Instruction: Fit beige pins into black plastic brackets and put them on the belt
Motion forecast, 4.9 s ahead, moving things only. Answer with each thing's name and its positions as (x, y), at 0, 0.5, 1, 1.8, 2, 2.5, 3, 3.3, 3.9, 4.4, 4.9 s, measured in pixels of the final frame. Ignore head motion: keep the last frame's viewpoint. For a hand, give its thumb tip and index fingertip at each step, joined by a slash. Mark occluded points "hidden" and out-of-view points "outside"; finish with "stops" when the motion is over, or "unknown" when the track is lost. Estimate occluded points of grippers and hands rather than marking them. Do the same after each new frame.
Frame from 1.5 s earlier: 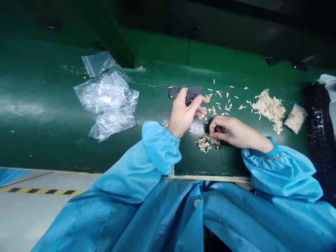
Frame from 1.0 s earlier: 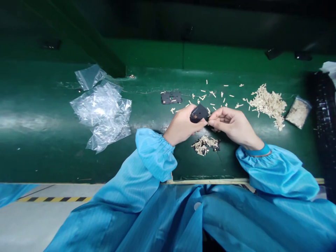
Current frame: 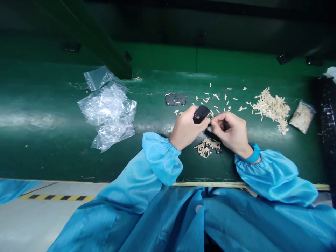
black plastic bracket: (201, 114) (191, 106) (202, 115) (201, 113) (198, 109) (202, 113) (200, 113) (197, 111) (200, 113) stops
left hand: (207, 119)/(203, 118) (199, 111)/(197, 110) (206, 121)/(207, 116) (206, 118)/(206, 113) (210, 117)/(204, 113) (213, 117)/(208, 117) (208, 119)/(204, 114) (209, 117)/(204, 115) (211, 120)/(206, 118) (212, 121)/(206, 118) (203, 108)/(204, 110)
right hand: (212, 123)/(213, 125) (216, 121)/(217, 122) (214, 123)/(215, 125) (217, 117)/(218, 119) (219, 114)/(219, 116) (217, 120)/(216, 118) (215, 118)/(210, 121) (216, 117)/(213, 114) (211, 124)/(215, 125) stops

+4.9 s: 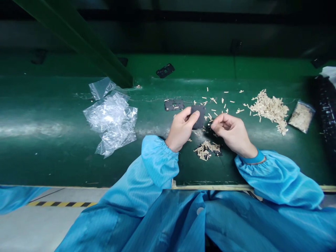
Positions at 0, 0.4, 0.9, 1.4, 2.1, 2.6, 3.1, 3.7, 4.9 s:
black plastic bracket: (198, 116) (200, 119) (200, 119) (201, 119) (201, 119) (201, 119) (202, 118) (200, 116) (205, 119)
left hand: (201, 112)/(202, 113) (202, 116)/(202, 118) (203, 116)/(203, 117) (203, 116)/(203, 117) (203, 116)/(203, 117) (203, 116)/(204, 116) (204, 116)/(205, 115) (202, 113)/(202, 110) (207, 116)/(206, 113)
right hand: (210, 128)/(214, 127) (208, 131)/(211, 130) (208, 132)/(211, 131) (209, 130)/(212, 130) (207, 131)/(211, 131) (208, 131)/(211, 131) (208, 128)/(213, 130) (210, 126)/(214, 127) (215, 123)/(217, 130)

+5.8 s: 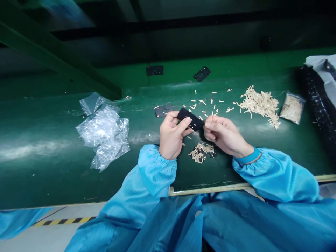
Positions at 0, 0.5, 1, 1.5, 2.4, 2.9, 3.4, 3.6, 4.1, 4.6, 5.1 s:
black plastic bracket: (191, 120) (189, 120) (190, 121) (191, 121) (188, 123) (188, 123) (192, 125) (192, 126) (194, 128) stops
left hand: (192, 117)/(183, 116) (191, 117)/(182, 117) (192, 119)/(184, 118) (193, 119)/(185, 119) (192, 120)/(181, 122) (193, 120)/(185, 111) (196, 123)/(195, 120) (197, 124)/(197, 121) stops
right hand: (204, 124)/(210, 130) (201, 125)/(207, 132) (204, 124)/(206, 125) (204, 125)/(206, 127) (203, 121)/(206, 123) (197, 127)/(203, 125) (205, 121)/(204, 123) (206, 121)/(205, 125) (211, 121)/(209, 122) (209, 121)/(210, 123) (211, 124)/(211, 126)

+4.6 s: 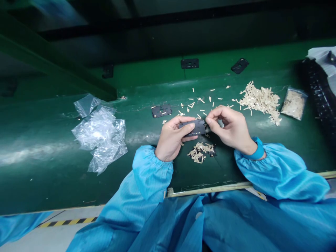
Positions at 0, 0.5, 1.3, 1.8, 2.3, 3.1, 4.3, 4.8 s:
black plastic bracket: (192, 128) (192, 129) (192, 127) (189, 124) (182, 122) (215, 60) (237, 58) (237, 58)
black plastic bracket: (190, 64) (190, 64) (190, 64) (190, 64) (190, 64) hidden (178, 117) (192, 132)
left hand: (196, 124)/(194, 121) (196, 126)/(194, 121) (195, 123)/(191, 119) (192, 120)/(188, 116) (189, 117)/(185, 114) (183, 113)/(184, 108) (181, 113)/(183, 110) (206, 140)/(201, 134)
right hand: (208, 120)/(208, 122) (210, 124)/(210, 125) (209, 126)/(206, 125) (202, 132)/(198, 120) (194, 125)/(194, 114) (217, 66)/(218, 57) (201, 148)/(202, 149) (206, 139)/(208, 139)

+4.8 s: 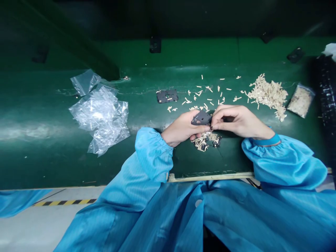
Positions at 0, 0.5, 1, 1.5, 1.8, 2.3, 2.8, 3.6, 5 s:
black plastic bracket: (201, 118) (202, 117) (194, 110) (194, 109) (194, 109) (192, 108) (191, 108) (195, 106) (198, 110)
left hand: (212, 129)/(207, 123) (214, 124)/(208, 122) (204, 117)/(199, 113) (204, 115)/(198, 109) (202, 113)/(197, 109) (201, 116)/(199, 109) (201, 114)/(197, 110) (210, 121)/(199, 102) (199, 110)/(200, 112)
right hand: (213, 127)/(214, 129) (216, 125)/(217, 126) (207, 121)/(210, 121) (205, 117)/(210, 117) (205, 118)/(209, 119) (206, 118)/(210, 117) (207, 119)/(204, 117) (211, 116)/(212, 123) (208, 123)/(212, 123)

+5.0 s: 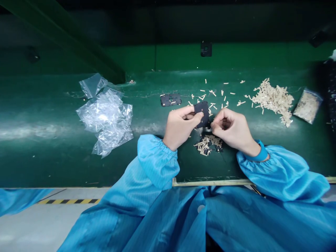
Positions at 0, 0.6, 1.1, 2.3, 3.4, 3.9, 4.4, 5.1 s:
left hand: (203, 114)/(204, 116) (204, 115)/(204, 117) (205, 115)/(205, 116) (204, 112)/(203, 112) (206, 113)/(205, 113) (207, 112)/(205, 112) (207, 112)/(198, 108) (208, 113)/(192, 113)
right hand: (211, 127)/(216, 128) (212, 128)/(215, 127) (213, 128)/(215, 127) (215, 118)/(218, 122) (214, 123)/(218, 126) (216, 119)/(217, 126) (224, 106)/(223, 117) (222, 111)/(226, 119)

